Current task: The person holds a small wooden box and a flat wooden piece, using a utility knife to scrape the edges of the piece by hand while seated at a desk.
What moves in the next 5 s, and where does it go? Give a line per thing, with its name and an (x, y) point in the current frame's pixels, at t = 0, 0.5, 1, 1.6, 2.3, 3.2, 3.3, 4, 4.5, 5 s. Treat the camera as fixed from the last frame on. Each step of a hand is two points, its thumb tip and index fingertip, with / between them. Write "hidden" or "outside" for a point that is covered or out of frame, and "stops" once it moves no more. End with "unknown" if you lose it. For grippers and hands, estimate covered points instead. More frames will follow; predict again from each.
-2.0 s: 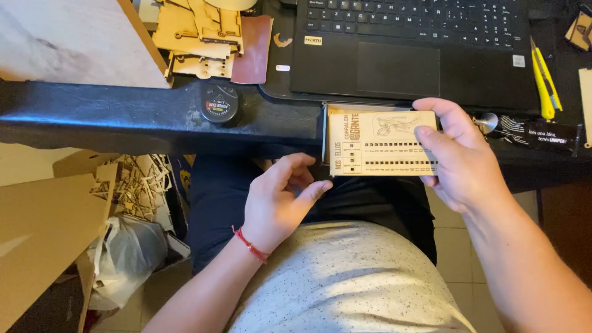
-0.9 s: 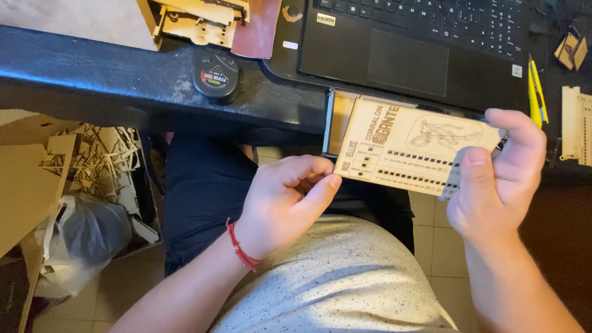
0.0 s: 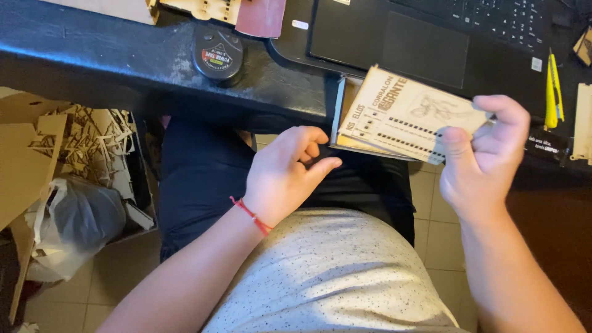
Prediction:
engraved flat wooden lid: (412, 117) (396, 119) (392, 121) (400, 119) (398, 117) (391, 118) (388, 119) (381, 153) (379, 239) (377, 263)
small wooden box: (384, 122) (386, 121) (385, 122) (384, 122) (384, 122) (383, 119) (381, 120) (374, 136) (369, 206) (366, 233)
left hand: (337, 164)/(323, 145) (342, 151)/(329, 149) (340, 152)/(328, 152) (339, 154)/(327, 150) (338, 152)/(330, 149) (338, 150)/(329, 150) (337, 148)/(323, 156) (329, 141)/(329, 100) (322, 196)/(352, 178) (321, 227)/(350, 212)
right hand: (453, 130)/(483, 105) (437, 124)/(453, 97) (434, 114)/(439, 93) (450, 105)/(448, 92) (448, 117)/(463, 95) (438, 111)/(442, 92) (434, 113)/(437, 95) (421, 145)/(422, 126) (421, 238)/(425, 213) (424, 258)/(423, 235)

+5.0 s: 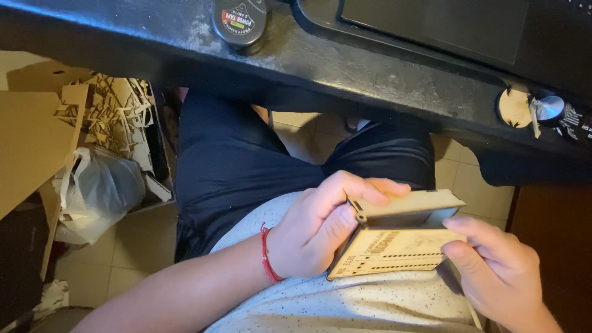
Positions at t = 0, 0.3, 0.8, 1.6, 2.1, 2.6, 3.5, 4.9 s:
engraved flat wooden lid: (398, 252) (396, 248) (392, 251) (392, 248) (391, 247) (390, 253) hidden (393, 127)
small wooden box: (400, 222) (399, 218) (391, 220) (383, 214) (386, 214) (383, 223) (408, 243) (393, 127)
left hand: (350, 212)/(381, 198) (350, 208)/(380, 198) (350, 208)/(375, 211) (338, 193)/(369, 195) (344, 192)/(373, 198) (348, 202)/(371, 213) (356, 246)/(379, 249) (317, 103)/(337, 59)
right hand: (451, 250)/(452, 226) (446, 247)/(445, 220) (444, 247)/(443, 224) (445, 244)/(438, 219) (442, 243)/(435, 218) (446, 250)/(441, 228) (452, 270)/(451, 255) outside/(449, 15)

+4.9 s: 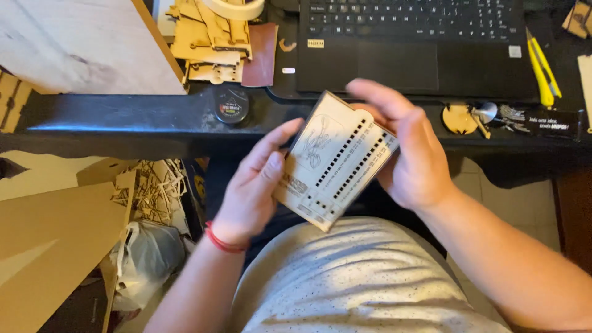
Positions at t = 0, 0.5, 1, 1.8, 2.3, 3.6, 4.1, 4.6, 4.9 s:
engraved flat wooden lid: (335, 162) (370, 205) (381, 229) (375, 258) (392, 264) (362, 258) (360, 231) (371, 206) (381, 195)
small wooden box: (335, 162) (372, 198) (382, 216) (377, 241) (392, 249) (360, 241) (358, 225) (361, 213) (369, 209)
left hand: (283, 157)/(296, 125) (332, 217)/(334, 187) (355, 238)/(332, 180) (354, 250)/(361, 229) (367, 268)/(377, 215) (352, 253)/(345, 231) (314, 305)/(342, 170) (377, 264)/(355, 162) (379, 243)/(370, 186)
right hand: (414, 116)/(351, 89) (392, 201)/(383, 153) (410, 230)/(426, 172) (421, 251)/(415, 227) (420, 271)/(421, 252) (398, 255)/(389, 236) (418, 211)/(404, 202) (391, 242)/(376, 196) (373, 262)/(382, 199)

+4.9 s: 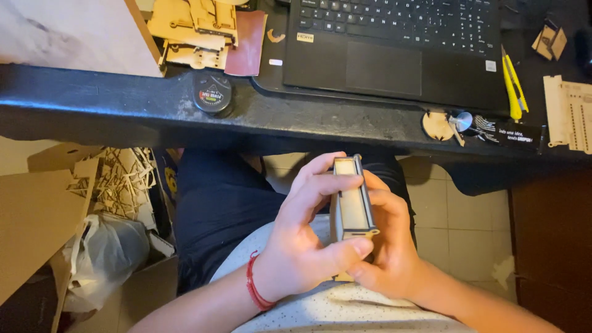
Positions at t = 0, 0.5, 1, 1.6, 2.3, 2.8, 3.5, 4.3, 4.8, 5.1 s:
engraved flat wooden lid: (365, 194) (385, 208) (379, 231) (384, 215) (352, 174) (386, 180) (299, 204) (299, 185) (294, 203) (311, 203)
small wooden box: (352, 208) (367, 209) (363, 234) (370, 215) (343, 185) (381, 195) (298, 205) (298, 182) (294, 203) (311, 203)
left hand: (361, 243)/(356, 184) (381, 264)/(381, 195) (379, 287)/(355, 217) (370, 294)/(333, 135) (316, 207)/(277, 130) (340, 234)/(284, 131) (233, 301)/(221, 162) (271, 227)/(268, 184) (273, 217)/(237, 160) (290, 221)/(253, 165)
right hand: (354, 262)/(365, 198) (358, 272)/(386, 205) (382, 290)/(388, 234) (332, 266)/(336, 175) (377, 259)/(368, 189) (464, 228)/(420, 183) (341, 211)/(332, 157) (322, 214)/(322, 173) (323, 238)/(346, 164) (336, 231)/(358, 167)

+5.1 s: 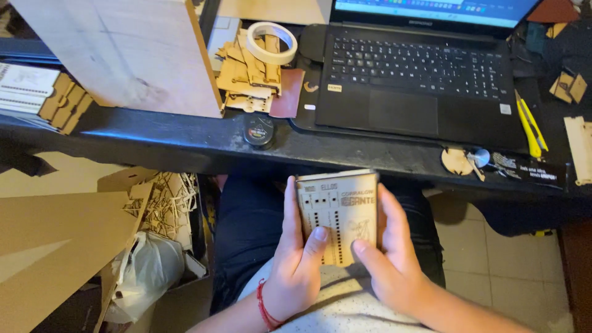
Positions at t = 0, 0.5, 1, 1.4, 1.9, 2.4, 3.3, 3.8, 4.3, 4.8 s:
engraved flat wooden lid: (339, 217) (344, 217) (351, 216) (350, 220) (353, 227) (343, 254) (381, 238) (360, 233) (395, 172) (373, 184)
small wooden box: (339, 217) (344, 217) (350, 216) (350, 220) (352, 224) (349, 241) (382, 227) (354, 230) (389, 172) (369, 187)
left hand: (320, 231)/(291, 184) (329, 231)/(299, 182) (308, 224)/(304, 175) (311, 220)/(303, 178) (307, 220)/(315, 189) (292, 238)/(317, 186) (315, 242)/(312, 244) (314, 234)/(331, 184) (346, 231)/(338, 183) (343, 230)/(333, 184)
right hand: (360, 243)/(379, 188) (359, 232)/(387, 177) (366, 227)/(393, 170) (363, 233)/(389, 175) (367, 242)/(404, 182) (366, 258)/(382, 225) (405, 247)/(421, 193) (385, 208)/(390, 155) (419, 169)/(450, 128) (389, 208)/(391, 145)

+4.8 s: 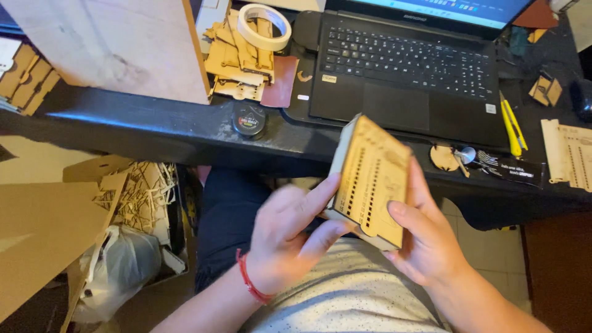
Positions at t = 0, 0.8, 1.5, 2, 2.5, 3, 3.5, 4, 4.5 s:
engraved flat wooden lid: (374, 180) (383, 199) (371, 182) (368, 177) hidden hidden hidden hidden hidden
small wooden box: (370, 183) (382, 214) (370, 220) (368, 227) (370, 193) (392, 184) (378, 178) (390, 188) (327, 216)
left hand: (343, 226)/(335, 180) (366, 234)/(362, 212) (367, 212)/(359, 194) (362, 201)/(356, 190) (341, 171)/(331, 115) (382, 250)/(367, 168) (372, 239)/(375, 200) (379, 263)/(375, 215) (266, 265)/(258, 196)
right hand: (390, 205)/(390, 142) (406, 236)/(430, 198) (390, 207)/(385, 195) (393, 198)/(388, 191) (392, 182)/(415, 130) (420, 171)/(447, 120) (392, 244)/(395, 202) (407, 250)/(443, 193) (347, 211)/(345, 195)

